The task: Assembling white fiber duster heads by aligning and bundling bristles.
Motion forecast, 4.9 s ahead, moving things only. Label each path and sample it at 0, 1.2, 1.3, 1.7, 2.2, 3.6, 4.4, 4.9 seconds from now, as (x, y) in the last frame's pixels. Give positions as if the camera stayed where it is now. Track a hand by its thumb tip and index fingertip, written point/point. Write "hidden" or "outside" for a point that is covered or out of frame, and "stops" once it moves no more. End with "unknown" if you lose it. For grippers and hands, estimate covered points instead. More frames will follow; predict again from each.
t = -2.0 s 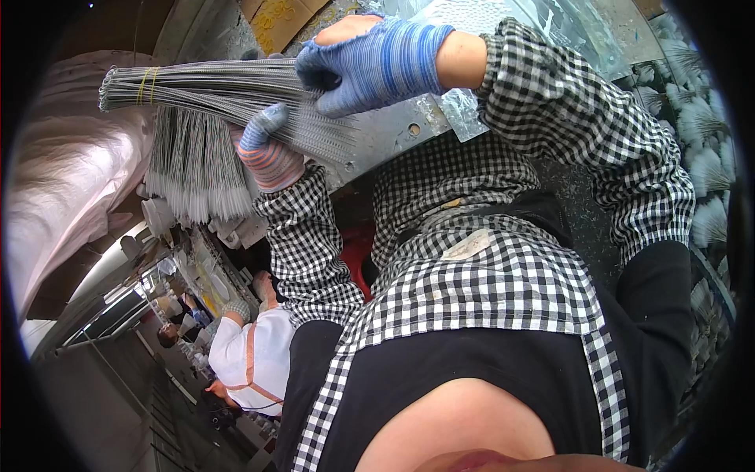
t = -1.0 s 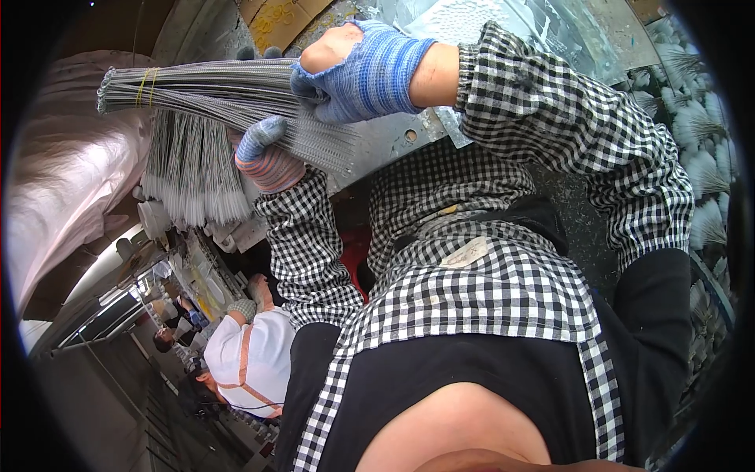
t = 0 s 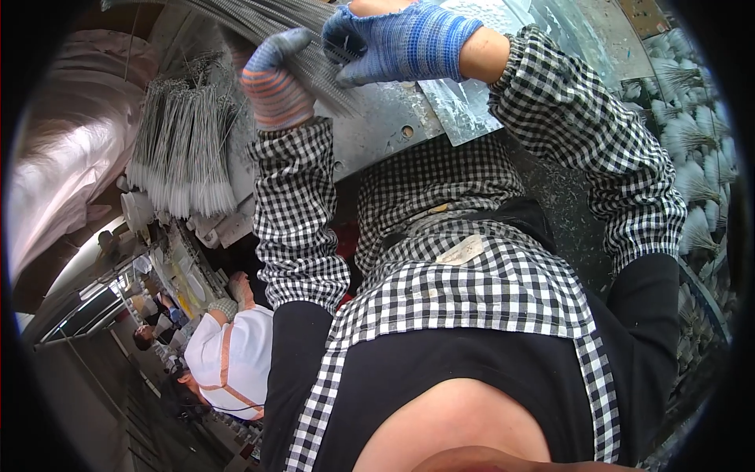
rubber-banded bundle of white wire brushes: (269, 26) outside outside (573, 0) outside (166, 114) outside outside
left hand: (287, 37)/(287, 2) outside outside outside outside (154, 97)/(158, 98) outside unknown
right hand: (344, 73)/(348, 53) (454, 24)/(462, 18) (455, 23)/(464, 18) (450, 24)/(460, 16) (454, 30)/(465, 25) (149, 35)/(152, 28) unknown

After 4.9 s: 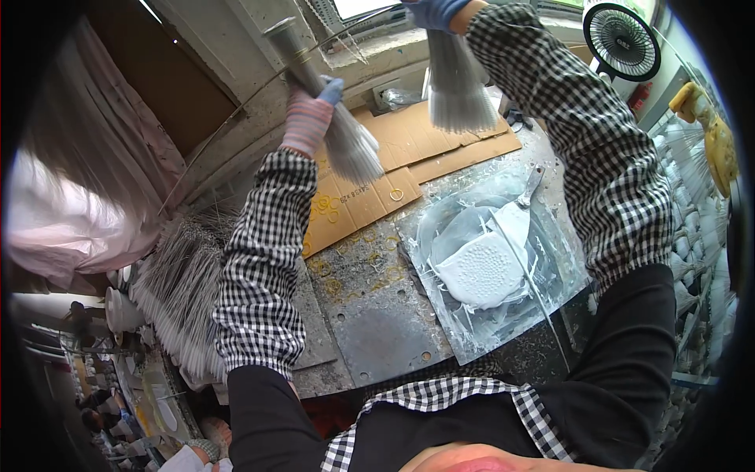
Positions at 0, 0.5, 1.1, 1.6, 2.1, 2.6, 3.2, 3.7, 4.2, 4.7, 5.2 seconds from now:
rubber-banded bundle of white wire brushes: (327, 104) (404, 53) (386, 88) (386, 88) (386, 88) (386, 88) (386, 88) (386, 88) (386, 88) (386, 88) hidden
loose bunch of white wire brushes: hidden hidden (237, 333) (257, 355) (245, 349) (258, 375) (286, 385) (290, 391) (314, 391) (307, 393) (286, 394)
tied bundle of white wire brushes: (455, 73) (487, 55) (458, 72) stops
left hand: (338, 84)/(324, 74) (433, 43)/(399, 27) (264, 322)/(222, 296) (288, 336)/(250, 324) (255, 327)/(241, 314) (280, 367)/(253, 350) (301, 371)/(279, 361) (300, 375)/(280, 362) (333, 390)/(302, 373) (320, 383)/(300, 366) (304, 395)/(282, 380)
right hand: outside outside (310, 201)/(286, 195) (248, 313)/(243, 319) (224, 292)/(220, 290) (229, 306)/(224, 304) (247, 323)/(242, 325) (255, 313)/(251, 310) (249, 285)/(249, 276) (293, 361)/(283, 354) (314, 373)/(307, 314)

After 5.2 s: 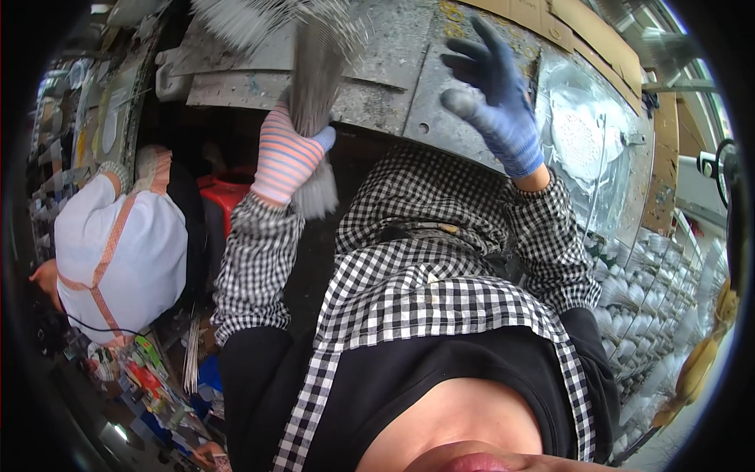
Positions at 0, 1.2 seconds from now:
left hand: (331, 124)/(313, 92) (500, 68)/(499, 26)
right hand: (439, 75)/(465, 21) (393, 64)/outside

